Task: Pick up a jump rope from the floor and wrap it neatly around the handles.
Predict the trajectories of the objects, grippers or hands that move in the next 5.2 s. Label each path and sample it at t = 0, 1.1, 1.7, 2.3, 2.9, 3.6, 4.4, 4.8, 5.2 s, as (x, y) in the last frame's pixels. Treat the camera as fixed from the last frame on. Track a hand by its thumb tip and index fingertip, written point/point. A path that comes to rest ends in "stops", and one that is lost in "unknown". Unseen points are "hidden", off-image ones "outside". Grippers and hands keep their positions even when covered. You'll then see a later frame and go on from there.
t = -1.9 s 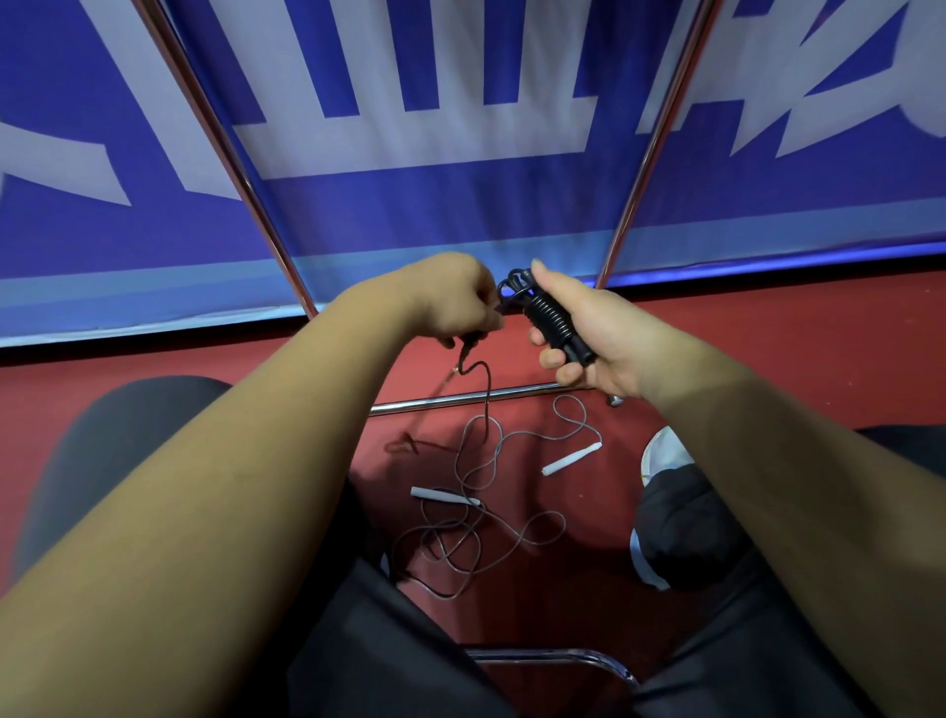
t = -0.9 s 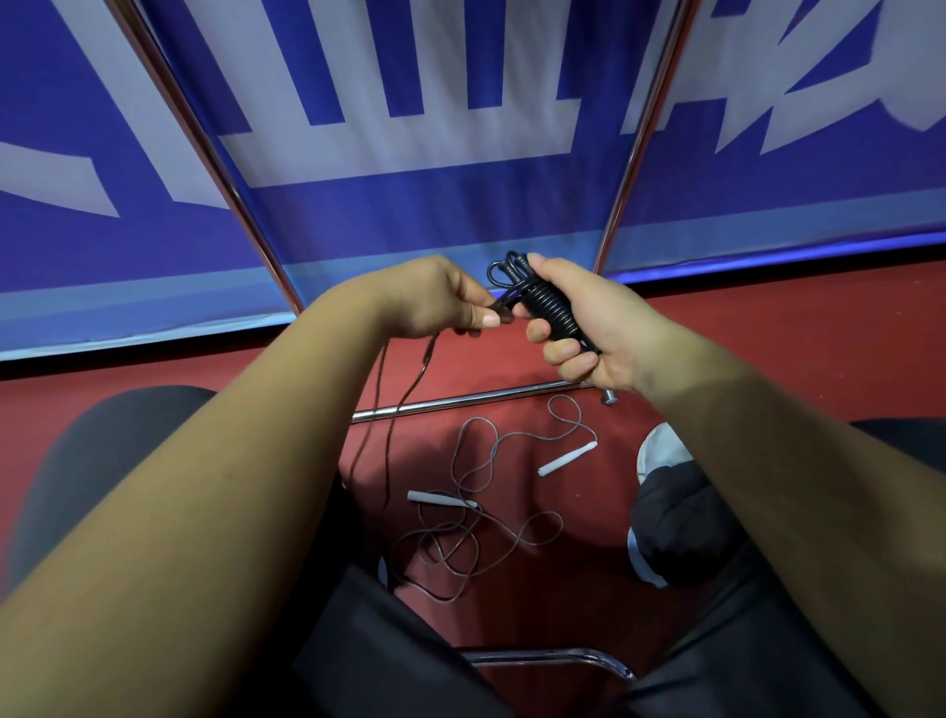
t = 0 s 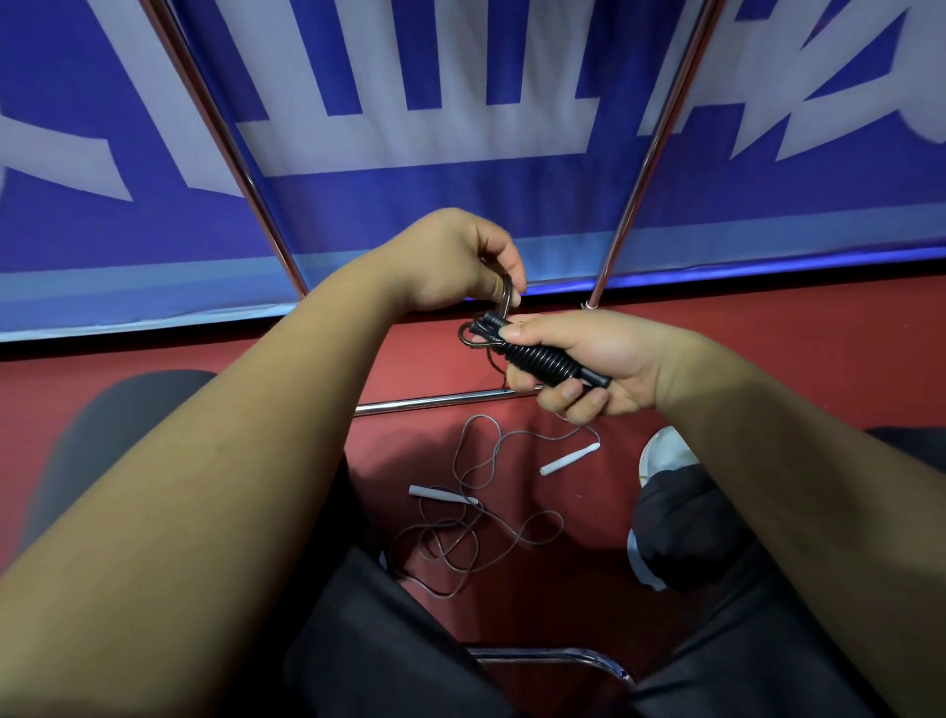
black jump rope: (538, 358) (562, 305) (556, 312) (546, 312) (560, 304) (569, 301) (560, 315) (575, 308) (557, 311)
left hand: (501, 300)/(517, 288) (519, 318)/(494, 317) (526, 246)/(530, 272) (513, 251)/(517, 271) (529, 239)/(531, 261) (527, 244)/(536, 306) (508, 318)/(507, 340) (501, 333)/(521, 335) (513, 331)/(514, 342)
right hand: (502, 337)/(503, 348) (544, 257)/(535, 301) (537, 254)/(516, 313) (533, 260)/(506, 319) (547, 264)/(532, 306) (558, 273)/(534, 300) (538, 268)/(529, 322) (548, 270)/(534, 314) (540, 273)/(527, 323)

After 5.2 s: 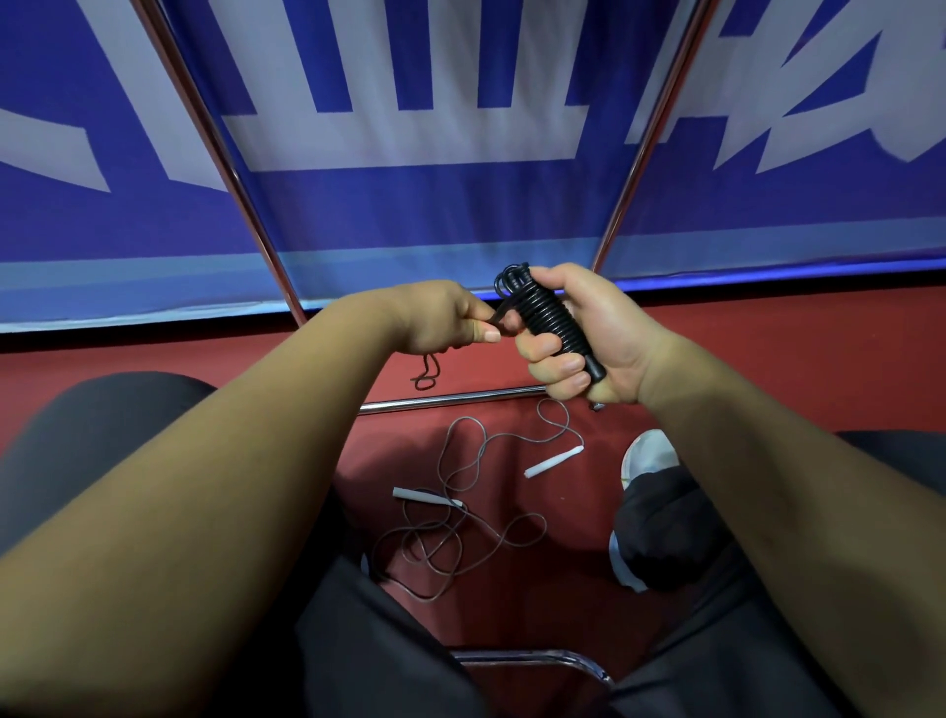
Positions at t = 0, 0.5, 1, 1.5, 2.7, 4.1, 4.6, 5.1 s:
black jump rope: (545, 315) (524, 378) (544, 331) (544, 327) (571, 291) (547, 338) (557, 320) (559, 320)
left hand: (501, 334)/(502, 345) (495, 320)/(529, 305) (477, 295)/(490, 294) (508, 309)/(487, 322) (501, 301)/(498, 306) (491, 301)/(497, 289) (518, 272)/(517, 314) (520, 305)/(519, 329)
right hand: (530, 277)/(517, 327) (484, 346)/(454, 371) (528, 284)/(508, 315) (530, 270)/(514, 321) (554, 238)/(541, 290) (530, 317)/(524, 321) (550, 267)/(524, 302) (547, 265)/(522, 317)

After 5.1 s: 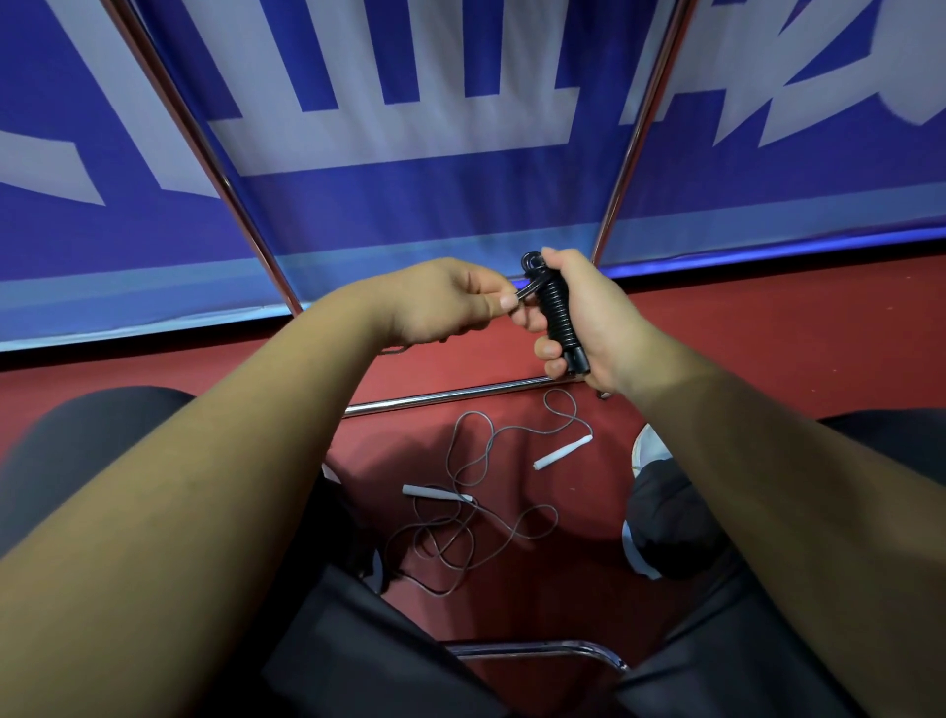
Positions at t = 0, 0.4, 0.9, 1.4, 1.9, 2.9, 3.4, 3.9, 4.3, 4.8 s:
black jump rope: (556, 309) (537, 319) (521, 366) (529, 340) (535, 336) (528, 365) (515, 388) (538, 347) stops
left hand: (514, 296)/(515, 321) (475, 322)/(475, 337) (483, 310)/(506, 295) (486, 296)/(499, 281) (500, 320)/(483, 303) (474, 348)/(479, 344) (467, 321)/(500, 314) (479, 276)/(486, 258) (503, 286)/(495, 269) (497, 290)/(503, 289)
right hand: (541, 254)/(518, 308) (518, 270)/(498, 328) (485, 315)/(444, 361) (521, 283)/(495, 325) (527, 268)/(501, 323) (492, 318)/(467, 399) (469, 349)/(474, 378) (507, 303)/(493, 332) (517, 300)/(491, 328) (520, 298)/(491, 329)

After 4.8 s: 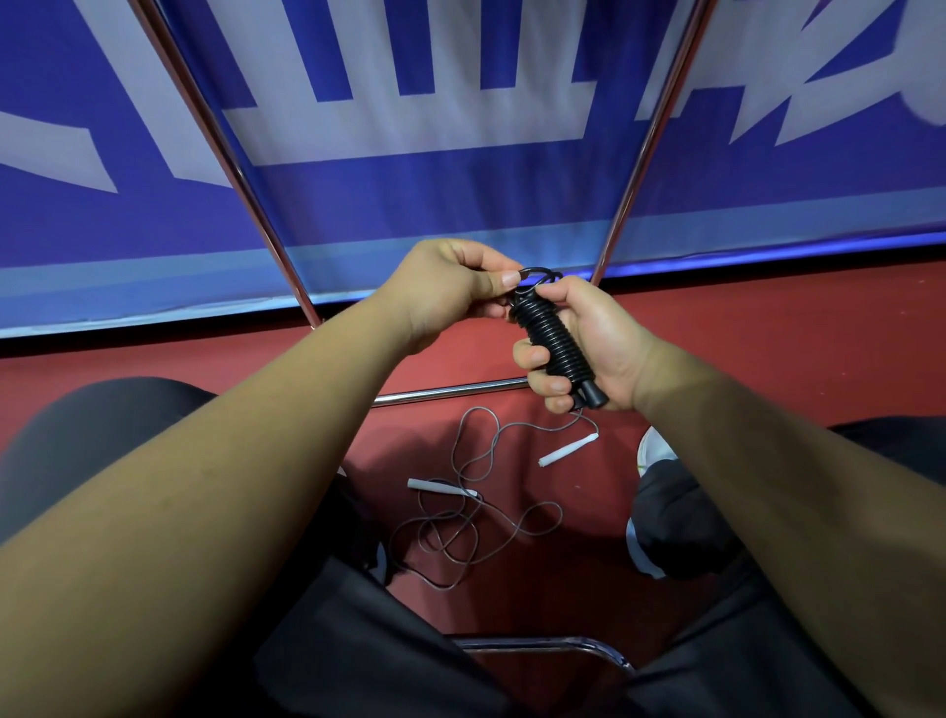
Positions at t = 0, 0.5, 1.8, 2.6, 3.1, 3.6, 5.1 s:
left hand: (510, 285)/(517, 284) (515, 289)/(530, 288) (511, 297)/(516, 303) (518, 292)/(524, 289) (517, 313)/(513, 296) (512, 305)/(510, 294) (523, 291)/(516, 274)
right hand: (533, 293)/(503, 323) (529, 278)/(501, 329) (555, 260)/(506, 334) (548, 254)/(509, 320) (534, 268)/(509, 325) (527, 294)/(522, 321) (536, 282)/(520, 314)

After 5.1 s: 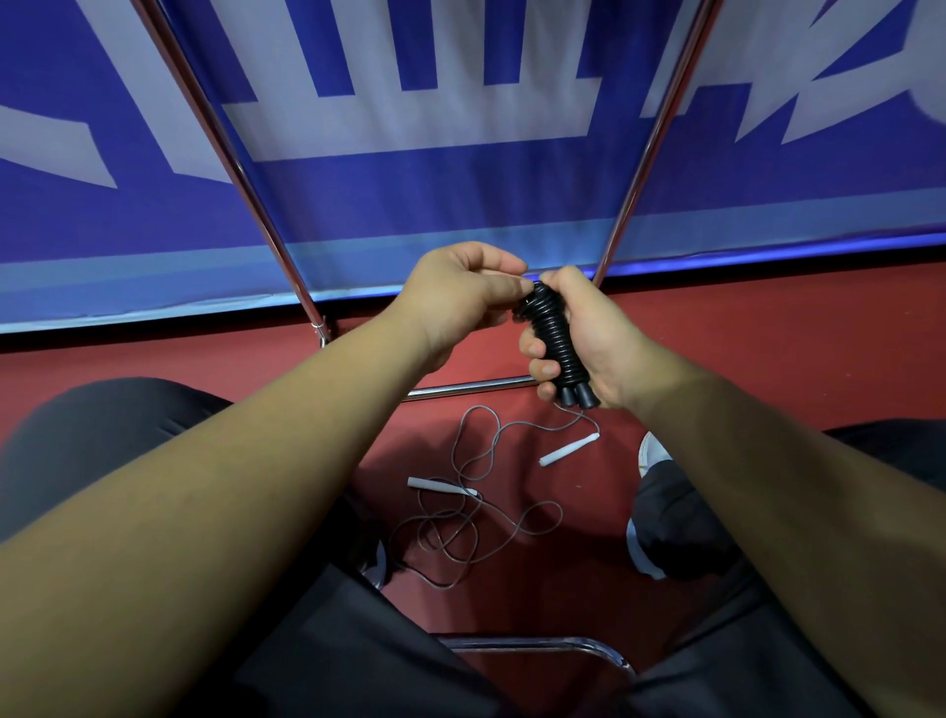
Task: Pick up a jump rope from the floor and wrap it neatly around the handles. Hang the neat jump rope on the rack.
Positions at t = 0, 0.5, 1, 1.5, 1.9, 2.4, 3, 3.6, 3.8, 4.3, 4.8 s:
black jump rope: (557, 340) (566, 337) (557, 346) (558, 329) (561, 319) (552, 299) (558, 305) (558, 322) (542, 322) (558, 263) outside
left hand: (526, 290)/(519, 273) (521, 294)/(526, 273) (512, 306)/(516, 286) (513, 289)/(515, 267) (485, 285)/(484, 290) (495, 297)/(498, 308) (511, 256)/(518, 271) (516, 228)/(523, 243) (542, 206)/(541, 222) (585, 7)/(561, 41) outside
right hand: (539, 281)/(522, 314) (540, 282)/(523, 311) (537, 289)/(511, 314) (541, 254)/(515, 305) (535, 255)/(528, 276) (538, 321)/(537, 286) (527, 320)/(536, 302) (518, 311)/(534, 299) (521, 296)/(525, 277) (588, 114)/(593, 125) outside

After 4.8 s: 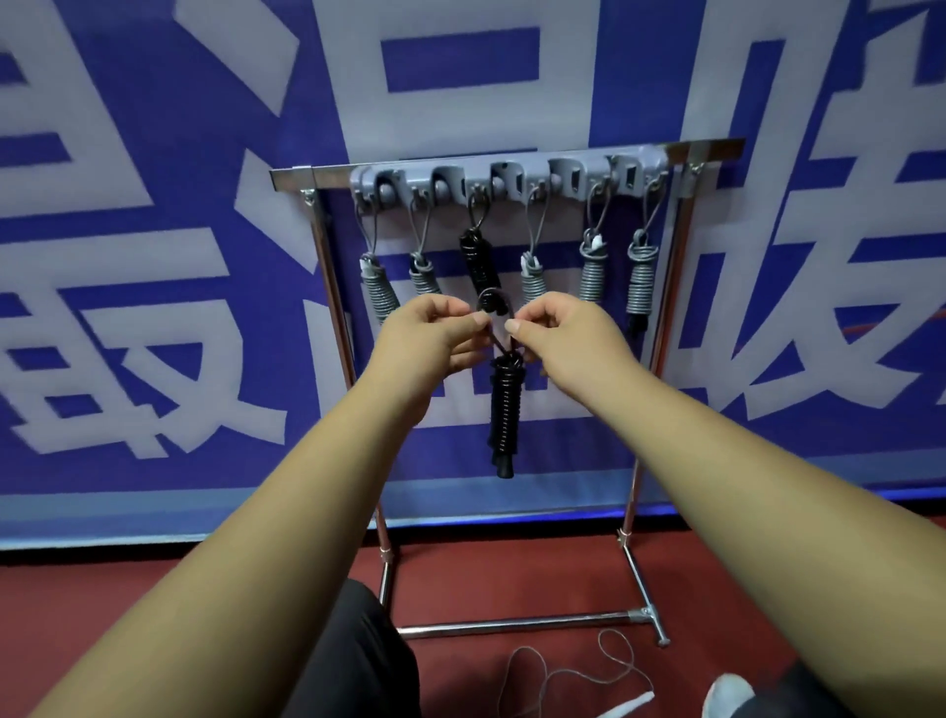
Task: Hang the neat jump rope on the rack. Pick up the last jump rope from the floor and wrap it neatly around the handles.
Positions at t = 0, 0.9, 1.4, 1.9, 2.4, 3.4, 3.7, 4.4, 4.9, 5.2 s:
black jump rope: (506, 404) (480, 307) (499, 308) stops
gray jump rope with white handles: (569, 681) (569, 681) (569, 681) (569, 681) (569, 681) (523, 605) (522, 602) (545, 553) (543, 532) (542, 514)
left hand: (482, 325)/(467, 316) (470, 221)/(470, 204) (464, 340)/(466, 332) (513, 576)/(517, 583) outside/(509, 717) (509, 717)/(499, 703) (503, 640)/(495, 663) (535, 484)/(534, 496) (510, 496)/(532, 469) (525, 476)/(534, 482)
right hand: (511, 323)/(515, 329) (493, 218)/(492, 228) (527, 329)/(511, 326) (552, 577)/(548, 583) outside (595, 701)/(615, 694) (574, 632)/(583, 649) (544, 502)/(540, 512) (530, 530)/(541, 521) (544, 527)/(553, 524)

